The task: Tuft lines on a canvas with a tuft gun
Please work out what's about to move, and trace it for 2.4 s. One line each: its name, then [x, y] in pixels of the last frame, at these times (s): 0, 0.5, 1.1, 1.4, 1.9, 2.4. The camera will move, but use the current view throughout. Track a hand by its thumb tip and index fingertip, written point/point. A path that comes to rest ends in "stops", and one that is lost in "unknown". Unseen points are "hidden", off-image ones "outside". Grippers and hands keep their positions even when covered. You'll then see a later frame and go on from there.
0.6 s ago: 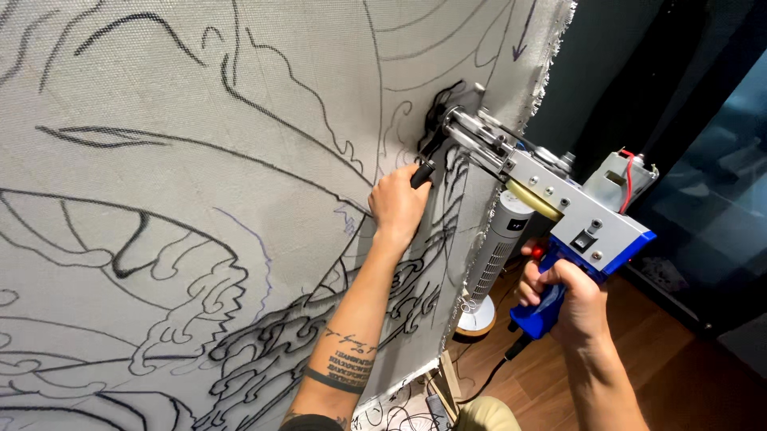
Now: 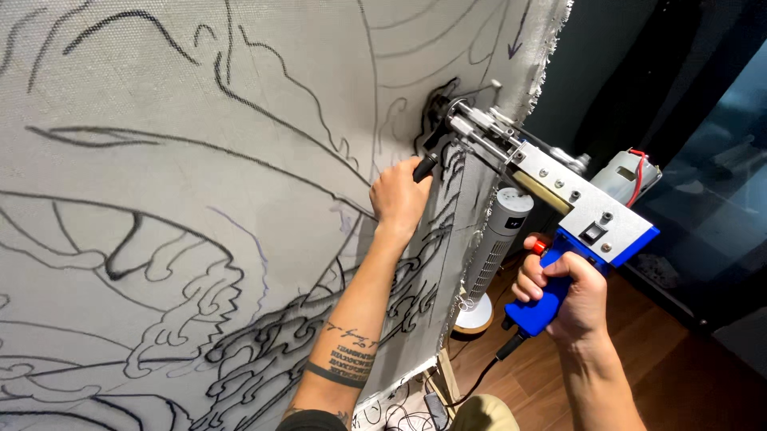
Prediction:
blue and white tufting gun: [566, 201] [569, 197] [585, 188] [580, 185] [588, 173] [560, 168]
left hand: [425, 175]/[423, 178] [425, 171]/[422, 177] [439, 167]/[433, 173] [442, 164]/[438, 167] [448, 158]/[445, 162] [441, 159]/[444, 157]
right hand: [549, 273]/[527, 240] [558, 266]/[532, 236] [567, 262]/[542, 229] [569, 264]/[548, 230] [599, 247]/[583, 222] [626, 244]/[642, 231]

